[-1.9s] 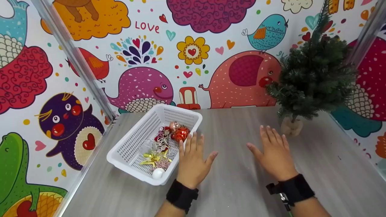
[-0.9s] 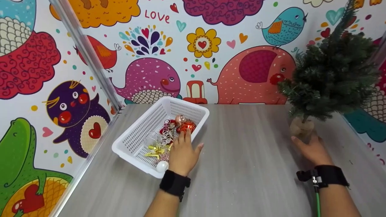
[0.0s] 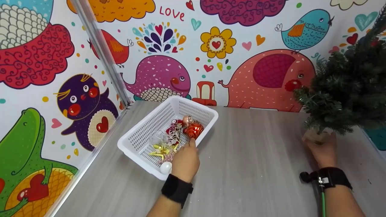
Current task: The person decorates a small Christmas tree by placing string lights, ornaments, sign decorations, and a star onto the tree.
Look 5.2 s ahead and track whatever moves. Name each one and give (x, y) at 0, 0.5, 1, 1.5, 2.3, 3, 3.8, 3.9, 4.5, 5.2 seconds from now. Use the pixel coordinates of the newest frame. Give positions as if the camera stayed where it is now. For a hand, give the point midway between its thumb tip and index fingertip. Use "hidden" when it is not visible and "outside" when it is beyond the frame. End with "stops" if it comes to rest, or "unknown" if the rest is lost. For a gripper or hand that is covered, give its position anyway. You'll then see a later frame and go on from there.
small green Christmas tree: (350, 87) (345, 91) (343, 90) (344, 89) (346, 96) (329, 105) (293, 112) (287, 112) (269, 112) (269, 112)
white plastic basket: (168, 135) (168, 135) (169, 136) (168, 136) (167, 138) (167, 143) stops
left hand: (195, 147) (186, 160) (168, 180) (169, 181) (175, 184) (185, 189) (194, 191) stops
right hand: (320, 137) (319, 136) (316, 134) (315, 135) (310, 144) (293, 153) (266, 159) (263, 159) (256, 163) (253, 169)

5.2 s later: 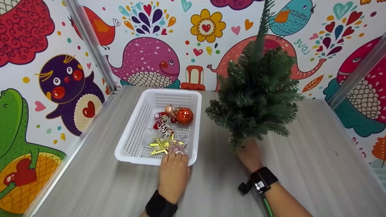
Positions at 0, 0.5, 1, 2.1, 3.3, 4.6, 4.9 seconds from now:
clear string lights with battery box: (151, 135) (151, 135) hidden (173, 135) (172, 115) (232, 166) (232, 166)
left hand: (186, 166) (190, 165) (168, 128) (172, 142) (172, 114) (239, 165) (236, 166)
right hand: (240, 147) (238, 151) (238, 152) (222, 167) (216, 172) (221, 178) (224, 175)

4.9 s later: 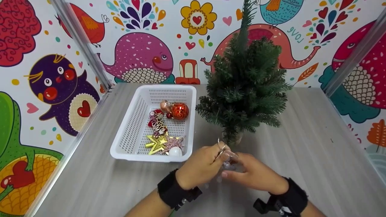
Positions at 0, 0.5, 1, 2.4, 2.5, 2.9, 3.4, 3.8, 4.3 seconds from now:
clear string lights with battery box: (226, 159) (230, 163) (232, 169) (236, 171) (237, 171) (235, 172) (228, 172) (221, 179) (211, 179)
left hand: (231, 158) (233, 167) (234, 173) (229, 179) (229, 182) (226, 177) (224, 167) (222, 162) (212, 154)
right hand: (219, 167) (228, 164) (239, 160) (245, 163) (245, 163) (247, 163) (236, 161) (223, 167) (219, 176)

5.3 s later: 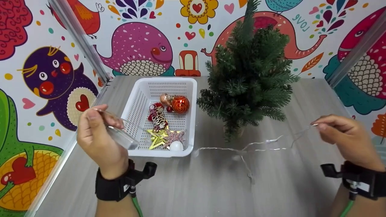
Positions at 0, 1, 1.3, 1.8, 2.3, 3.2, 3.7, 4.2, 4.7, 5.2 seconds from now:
clear string lights with battery box: (235, 151) (234, 137) (236, 144) (243, 156) (243, 158) (239, 154) (247, 139) (243, 137) (258, 133) (259, 127)
left hand: (101, 110) (86, 105) (111, 106) (147, 117) (199, 148) (200, 146) (198, 112) (198, 90) (208, 102) (214, 111)
right hand: (315, 129) (345, 128) (332, 137) (315, 140) (247, 159) (240, 165) (249, 145) (243, 141) (261, 135) (258, 131)

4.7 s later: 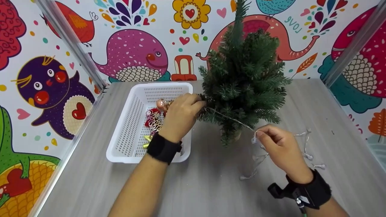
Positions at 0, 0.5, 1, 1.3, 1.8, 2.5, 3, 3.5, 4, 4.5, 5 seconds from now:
clear string lights with battery box: (255, 136) (255, 130) (259, 131) (260, 130) (259, 131) (273, 131) (275, 131) (275, 129) (280, 129) (286, 132) (291, 132)
left hand: (203, 106) (209, 115) (217, 126) (250, 148) (266, 150) (253, 136) (250, 139) (243, 136) (233, 141) (217, 140) (207, 138)
right hand: (257, 138) (254, 134) (260, 132) (261, 131) (261, 135) (274, 138) (292, 132) (311, 123) (315, 120) (324, 124) (347, 123)

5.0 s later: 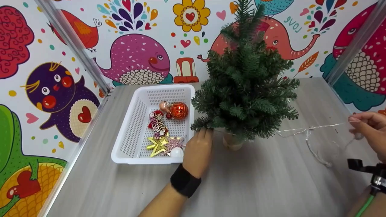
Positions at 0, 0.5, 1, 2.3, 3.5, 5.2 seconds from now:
clear string lights with battery box: (293, 131) (296, 135) hidden (314, 126) (316, 133) (298, 98)
left hand: (209, 138) (222, 139) (227, 135) (311, 119) (317, 107) (180, 49)
right hand: (349, 121) (377, 121) unknown

